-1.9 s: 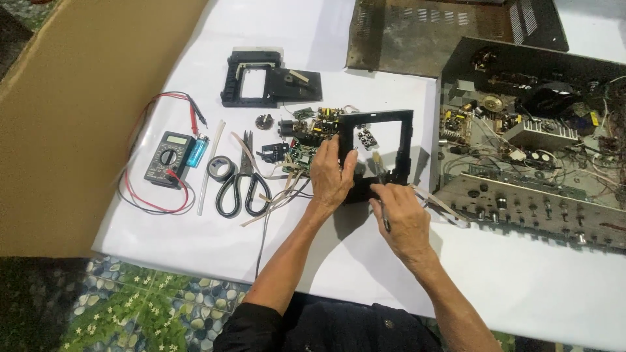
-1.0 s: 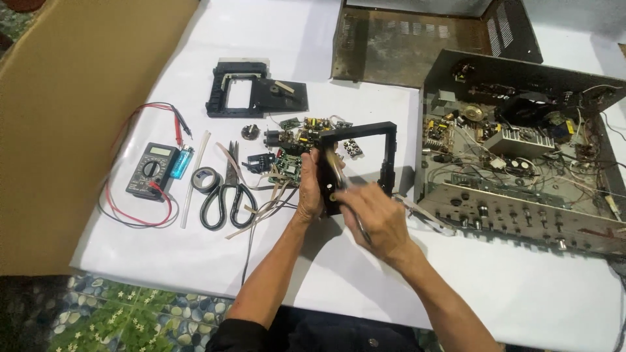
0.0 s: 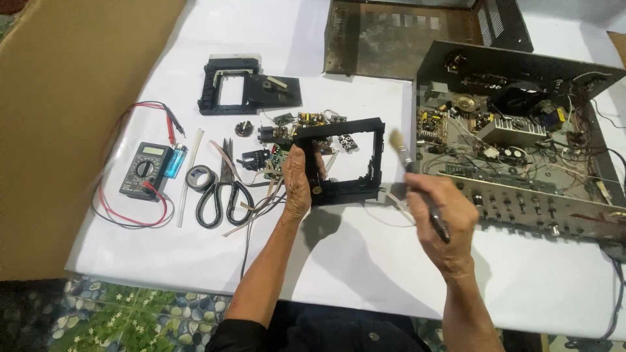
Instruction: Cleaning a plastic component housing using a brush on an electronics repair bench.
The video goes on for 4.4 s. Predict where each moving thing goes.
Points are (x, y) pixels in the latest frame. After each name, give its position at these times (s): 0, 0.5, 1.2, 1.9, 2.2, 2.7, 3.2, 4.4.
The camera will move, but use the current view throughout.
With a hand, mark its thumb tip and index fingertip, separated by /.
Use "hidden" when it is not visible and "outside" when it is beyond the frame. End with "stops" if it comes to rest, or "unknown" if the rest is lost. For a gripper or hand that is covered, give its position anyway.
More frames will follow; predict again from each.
black plastic housing frame with ribbon wires: (341, 161) (314, 140) (318, 138) (329, 137) (328, 141) (343, 145) (354, 154) (361, 163)
paintbrush with black handle: (420, 186) (386, 231) (395, 210) (375, 206) (394, 198) (390, 201) (358, 210) (361, 205)
left hand: (297, 146)/(319, 155) (260, 144)/(285, 137) (263, 143)/(287, 136) (272, 141)/(303, 137) (278, 142)/(307, 140) (292, 137)/(320, 136) (300, 149)/(318, 148) (312, 140)/(340, 145)
right hand: (413, 191)/(407, 180) (380, 232)/(376, 232) (391, 216)/(384, 206) (375, 214)/(368, 207) (393, 203)/(387, 195) (384, 202)/(380, 197) (353, 215)/(350, 213) (356, 213)/(348, 208)

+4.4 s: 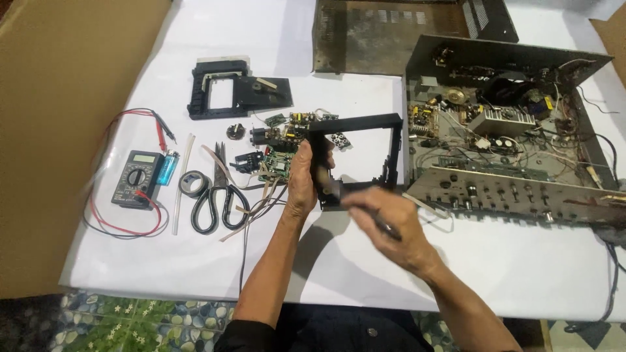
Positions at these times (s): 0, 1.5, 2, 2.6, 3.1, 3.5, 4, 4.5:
black plastic housing frame with ribbon wires: (354, 161) (367, 166) (362, 164) (334, 152) (347, 166) (348, 165) (355, 172) (354, 173)
paintbrush with black handle: (357, 204) (361, 197) (359, 218) (389, 226) (401, 194) (389, 204) (394, 142) (417, 119)
left hand: (305, 141)/(332, 145) (312, 145)/(335, 150) (310, 142)/(335, 147) (283, 142)/(307, 139) (301, 142)/(323, 151) (301, 144)/(326, 155) (312, 151)/(331, 154) (310, 151)/(329, 150)
right hand: (353, 212)/(344, 207) (354, 205)/(349, 198) (349, 223)/(347, 225) (387, 229)/(381, 227) (392, 193)/(391, 195) (376, 204)/(379, 206) (383, 132)/(382, 146) (410, 102)/(416, 121)

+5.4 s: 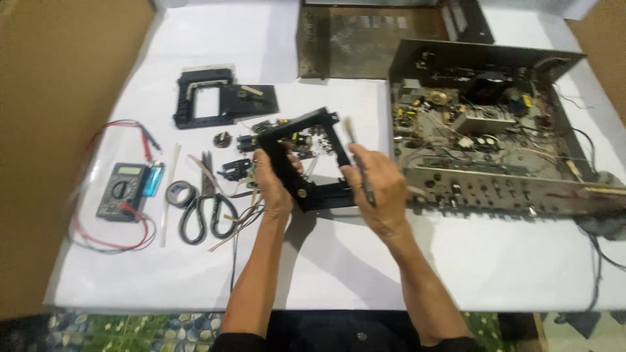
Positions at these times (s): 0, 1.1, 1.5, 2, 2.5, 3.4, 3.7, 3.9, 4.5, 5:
black plastic housing frame with ribbon wires: (311, 160) (299, 150) (298, 155) (298, 152) (322, 158) (324, 169) (324, 171) (316, 167) (315, 168) (330, 175)
paintbrush with black handle: (360, 163) (335, 190) (326, 191) (336, 175) (361, 171) (377, 165) (365, 172) (370, 186) (378, 187) (350, 191)
left hand: (255, 145)/(287, 144) (307, 193)/(278, 131) (292, 185)/(295, 137) (295, 168)/(305, 163) (278, 157)/(310, 177) (282, 166)/(306, 155) (278, 162)/(310, 183) (273, 164)/(302, 163) (272, 160)/(297, 184) (286, 164)/(307, 184)
right hand: (344, 168)/(348, 149) (313, 213)/(327, 181) (310, 213)/(319, 180) (326, 206)/(325, 168) (369, 171)/(363, 169) (374, 162)/(369, 162) (356, 175)/(354, 180) (366, 179)/(369, 190) (367, 184)/(375, 192) (342, 196)/(339, 190)

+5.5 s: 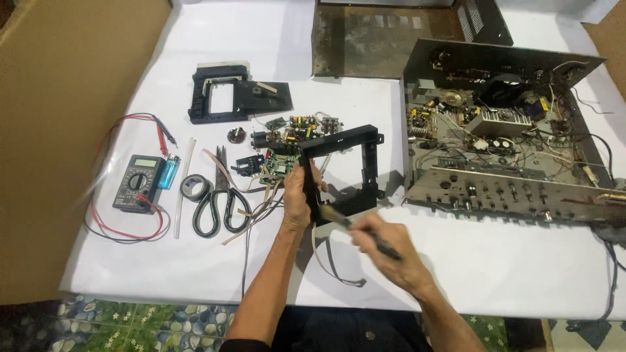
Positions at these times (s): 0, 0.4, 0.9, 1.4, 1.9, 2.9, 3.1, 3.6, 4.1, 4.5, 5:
paintbrush with black handle: (360, 233) (354, 246) (390, 239) (356, 249) (363, 249) (343, 253) (397, 227) (397, 213) (389, 186) (387, 184) (390, 199)
left hand: (299, 165)/(316, 168) (297, 168)/(314, 182) (295, 165)/(311, 181) (294, 165)/(310, 177) (293, 164)/(309, 177) (302, 163)/(309, 181) stops
right hand: (356, 233)/(352, 235) (348, 248)/(346, 243) (386, 237)/(385, 238) (363, 256)/(351, 251) (362, 250)/(357, 249) (334, 259)/(334, 256) (392, 223)/(391, 226) (386, 214)/(388, 215) (380, 182)/(384, 191) (378, 182)/(386, 190) (379, 196)/(388, 207)

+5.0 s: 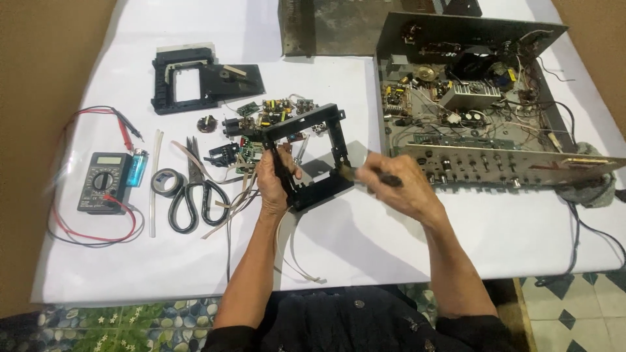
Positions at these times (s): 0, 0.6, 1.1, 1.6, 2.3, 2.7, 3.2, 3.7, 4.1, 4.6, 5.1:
black plastic housing frame with ribbon wires: (309, 157) (310, 156) (309, 158) (315, 156) (316, 157) (317, 157) (317, 159) (317, 159) (315, 160) (312, 127) (323, 127)
paintbrush with black handle: (370, 176) (381, 183) (361, 182) (315, 206) (317, 211) (331, 208) (340, 219) (336, 228) (322, 251) (381, 223) (392, 227)
left hand: (272, 147)/(284, 167) (274, 146)/(285, 166) (272, 149)/(284, 166) (278, 147)/(290, 156) (279, 145)/(291, 156) (277, 144)/(290, 155) (276, 145)/(289, 157) (277, 146)/(290, 158) (275, 145)/(287, 158) (264, 111)/(282, 122) (280, 106)/(294, 122)
right hand: (359, 174)/(368, 184) (373, 172)/(380, 190) (352, 176)/(360, 187) (311, 196)/(324, 206) (308, 199)/(323, 210) (323, 195)/(330, 205) (334, 213)/(336, 216) (332, 223)/(330, 220) (313, 243)/(309, 242) (380, 214)/(374, 210) (400, 218)/(381, 217)

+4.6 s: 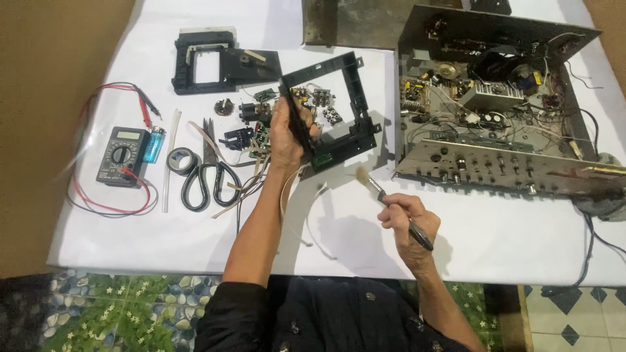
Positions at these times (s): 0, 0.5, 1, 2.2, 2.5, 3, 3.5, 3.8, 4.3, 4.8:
black plastic housing frame with ribbon wires: (329, 114) (340, 116) (358, 133) (245, 109) (195, 118) (211, 119) (272, 95) (291, 98) (291, 99) (291, 105)
paintbrush with black handle: (394, 207) (406, 210) (413, 219) (338, 154) stops
black plate with metal lever: (251, 66) (251, 66) (251, 66) (251, 66) (249, 61) (255, 68) (310, 25) (286, 90) (296, 74) (282, 102)
left hand: (282, 95)/(299, 108) (299, 91)/(311, 109) (337, 107)/(332, 110) (220, 120)/(202, 117) (179, 144)/(146, 144) (196, 135)/(177, 139) (230, 99)/(238, 102) (247, 107)/(253, 110) (249, 121)/(253, 119) (250, 110)/(246, 122)
right hand: (390, 206)/(384, 202) (410, 212)/(391, 210) (400, 212)/(386, 206) (312, 105)/(321, 108) (264, 65)/(252, 51) (264, 57)/(265, 71) (332, 44)/(331, 44) (302, 104)/(303, 97) (314, 96)/(311, 90) (295, 112)/(298, 108)

